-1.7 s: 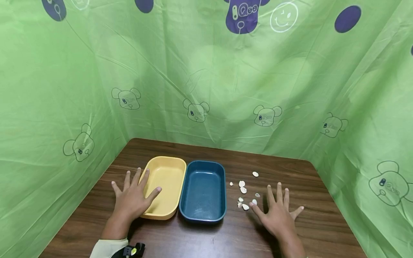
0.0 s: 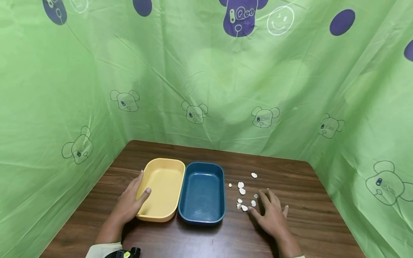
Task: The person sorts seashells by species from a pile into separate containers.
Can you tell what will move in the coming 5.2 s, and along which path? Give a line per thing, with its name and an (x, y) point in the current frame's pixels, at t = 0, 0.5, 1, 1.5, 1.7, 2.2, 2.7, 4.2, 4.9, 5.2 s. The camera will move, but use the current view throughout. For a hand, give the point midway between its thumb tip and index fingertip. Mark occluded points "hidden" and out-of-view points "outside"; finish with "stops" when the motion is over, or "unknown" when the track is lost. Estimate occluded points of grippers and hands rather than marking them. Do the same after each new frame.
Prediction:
small white seashell: (254, 203) (254, 203) (254, 203) (254, 203) (254, 203) (253, 203) (253, 204) (256, 198) (251, 191) (245, 187)
left hand: (143, 180) (139, 184) (134, 192) (135, 199) (136, 200) (139, 200) (142, 200) stops
right hand: (255, 200) (253, 201) (253, 203) (253, 203) (254, 204) (254, 206) (254, 206) (255, 201) (250, 194) (245, 190)

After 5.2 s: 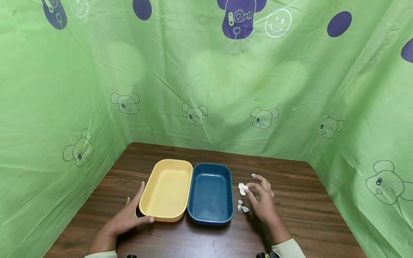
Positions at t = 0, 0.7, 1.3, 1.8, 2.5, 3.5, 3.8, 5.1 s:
small white seashell: (246, 188) (230, 186) (224, 190) stops
right hand: (245, 191) (229, 188) (225, 187) (230, 186) (242, 185) (245, 192) (243, 194) (243, 196)

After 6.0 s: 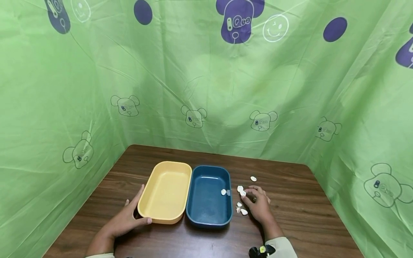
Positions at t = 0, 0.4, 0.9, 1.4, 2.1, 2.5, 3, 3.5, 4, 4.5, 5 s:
white oval seashell: (243, 193) (245, 189) (242, 183) (228, 182) (222, 197) stops
right hand: (242, 197) (245, 193) (241, 187) (227, 185) (223, 186) (227, 183) (241, 176) (252, 176) (253, 180) stops

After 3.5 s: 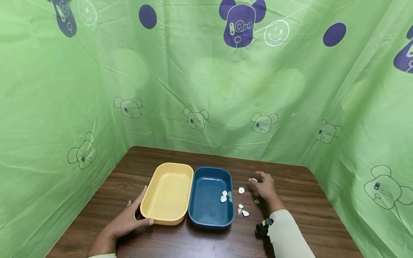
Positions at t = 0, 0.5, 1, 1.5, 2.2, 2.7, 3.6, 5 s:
white oval seashell: (254, 181) (254, 181) (254, 181) (255, 181) (250, 178) (241, 182) (229, 196) (223, 218)
right hand: (253, 178) (254, 182) (255, 182) (255, 184) (250, 182) (239, 185) (227, 199) (234, 197)

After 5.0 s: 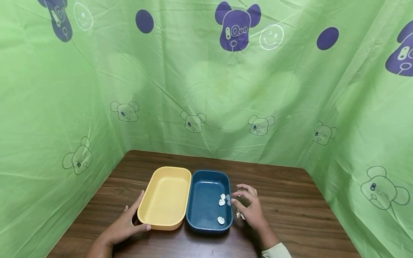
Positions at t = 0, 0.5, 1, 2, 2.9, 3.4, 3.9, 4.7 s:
right hand: (232, 200) (243, 195) (241, 194) (239, 196) (238, 197) (241, 196) (241, 195) (234, 195)

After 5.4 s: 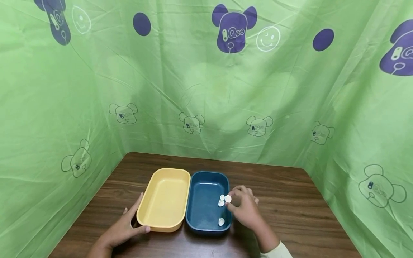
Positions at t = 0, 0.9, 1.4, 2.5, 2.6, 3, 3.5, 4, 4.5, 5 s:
white rounded seashell: (228, 199) (225, 202) (219, 218) stops
right hand: (226, 203) (222, 206) (222, 205) (242, 207) (243, 207) (246, 207) (245, 210) (242, 215) (241, 217) (242, 220)

